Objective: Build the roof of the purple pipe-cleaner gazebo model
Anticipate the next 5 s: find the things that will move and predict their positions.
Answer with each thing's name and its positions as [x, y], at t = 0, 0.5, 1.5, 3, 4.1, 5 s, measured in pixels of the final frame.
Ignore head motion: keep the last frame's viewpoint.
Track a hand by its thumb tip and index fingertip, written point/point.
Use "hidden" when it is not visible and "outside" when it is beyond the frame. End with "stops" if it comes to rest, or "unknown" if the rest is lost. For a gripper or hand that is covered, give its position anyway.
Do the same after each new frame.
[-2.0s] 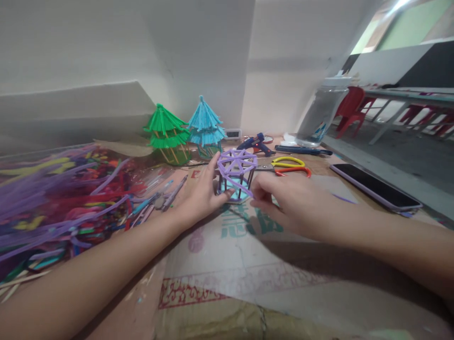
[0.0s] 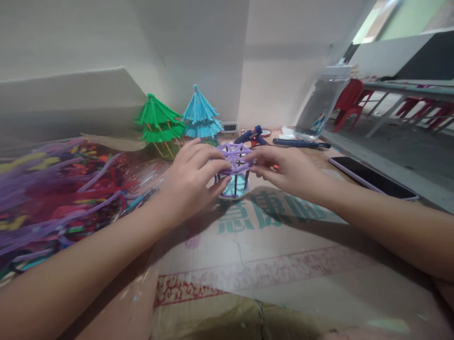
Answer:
left hand: [227, 175]/[231, 171] [228, 180]/[235, 173] [226, 171]/[225, 170] [228, 174]/[230, 170] [201, 146]/[205, 151] [196, 132]/[183, 159]
right hand: [251, 168]/[244, 165] [249, 172]/[240, 167] [248, 168]/[242, 165] [245, 171]/[239, 167] [250, 177]/[243, 171] [249, 183]/[241, 178]

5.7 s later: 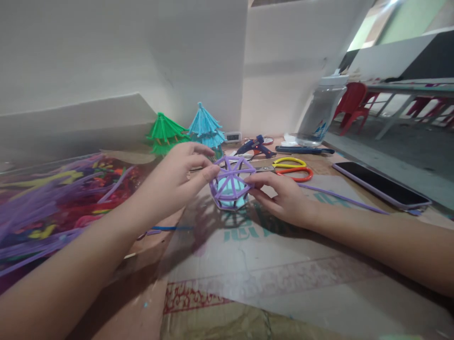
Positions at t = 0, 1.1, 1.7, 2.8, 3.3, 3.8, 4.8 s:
left hand: [220, 167]/[216, 179] [231, 189]/[232, 179] [230, 187]/[230, 181] [228, 185]/[231, 184] [234, 202]/[222, 147] [232, 202]/[225, 171] [170, 200]/[168, 202]
right hand: [251, 190]/[243, 184] [251, 185]/[240, 176] [248, 180]/[240, 172] [246, 187]/[242, 182] [281, 175]/[272, 169] unknown

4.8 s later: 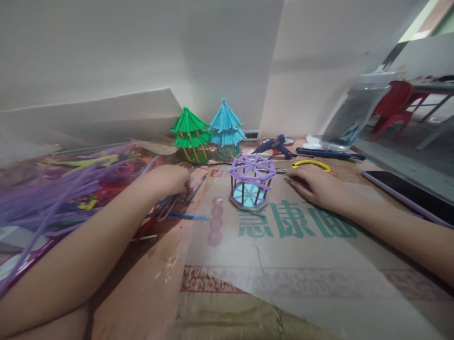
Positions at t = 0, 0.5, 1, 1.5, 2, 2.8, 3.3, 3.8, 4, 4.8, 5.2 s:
pink thread snips: [167, 207] [164, 208] [206, 191] [310, 149] [282, 184] [283, 186] [283, 194] [282, 192] [284, 191] [284, 197] [287, 198]
left hand: [188, 191]/[186, 192] [175, 205]/[166, 202] unknown
right hand: [288, 182]/[285, 179] [289, 182]/[285, 180] [304, 169]/[295, 167] [296, 162]/[275, 169] [287, 191]/[278, 197] [290, 190]/[280, 201] [290, 194]/[281, 209] [288, 193]/[279, 207] [291, 193]/[280, 206] [288, 198]/[280, 210] [289, 197]/[280, 210]

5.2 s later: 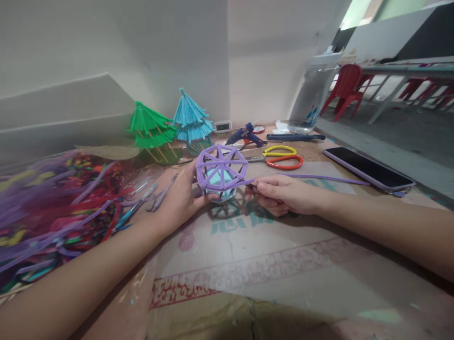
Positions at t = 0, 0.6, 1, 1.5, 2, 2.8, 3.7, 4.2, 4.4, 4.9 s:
right hand: [254, 186]/[248, 200] [254, 185]/[249, 201] [254, 185]/[249, 198] [252, 185]/[251, 198] [253, 186]/[248, 200] [248, 196]/[246, 204] [253, 183]/[249, 198] [252, 183]/[252, 197] stops

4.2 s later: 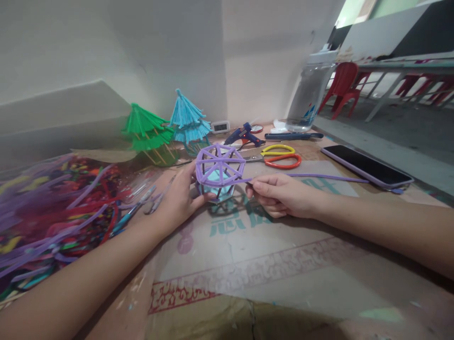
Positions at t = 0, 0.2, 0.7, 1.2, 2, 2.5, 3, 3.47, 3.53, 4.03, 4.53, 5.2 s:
pink thread snips: [250, 186] [250, 185] [250, 188] [249, 190] [255, 193] [256, 195] [250, 187] [250, 198] [249, 204] [252, 201] stops
blue hot glue gun: [243, 134] [243, 134] [243, 134] [243, 134] [243, 134] [243, 134] [243, 134] [243, 134] [243, 134] [243, 134] [241, 135] [281, 113]
left hand: [213, 191]/[208, 166] [214, 191]/[208, 163] [214, 192]/[208, 161] [214, 191]/[208, 162] [214, 191]/[208, 165] [214, 191]/[207, 161] [213, 190]/[207, 163] [208, 188]/[206, 170] [207, 186]/[206, 169] [193, 180]/[187, 154] [211, 177]/[211, 175] [208, 180]/[187, 138]
right hand: [250, 183]/[251, 198] [249, 184]/[252, 198] [247, 185]/[249, 200] [247, 190]/[247, 203] [246, 184]/[246, 199] [245, 185]/[246, 202] [246, 186]/[249, 199] [246, 209]/[246, 210] [247, 209]/[243, 206] [263, 155]/[261, 150] [247, 145]/[245, 139] [265, 128]/[266, 127]

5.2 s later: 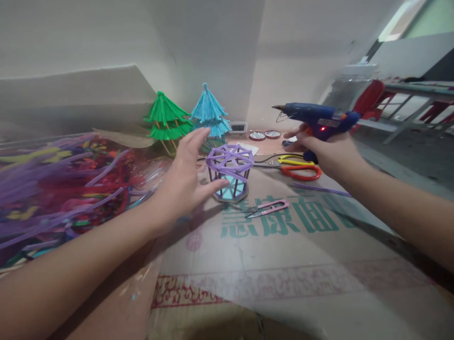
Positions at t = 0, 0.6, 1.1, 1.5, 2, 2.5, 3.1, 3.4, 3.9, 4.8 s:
blue hot glue gun: [317, 121] [301, 194] [299, 194] [299, 192] [299, 192] [298, 191] [298, 191] [298, 191] [298, 191] [285, 138]
left hand: [225, 180]/[214, 133] [229, 190]/[226, 160] [229, 190]/[226, 161] [230, 190]/[228, 160] [230, 190]/[227, 160] [229, 190]/[226, 160] [230, 190]/[227, 161] [230, 190]/[227, 161] [230, 190]/[227, 161] [228, 190]/[224, 163]
right hand: [291, 135]/[292, 134] [272, 204]/[273, 193] [273, 201]/[279, 199] [274, 199]/[282, 199] [274, 198]/[284, 198] [273, 198]/[281, 196] [271, 197]/[283, 197] [271, 198]/[283, 198] [271, 197]/[283, 198] [275, 150]/[278, 138]

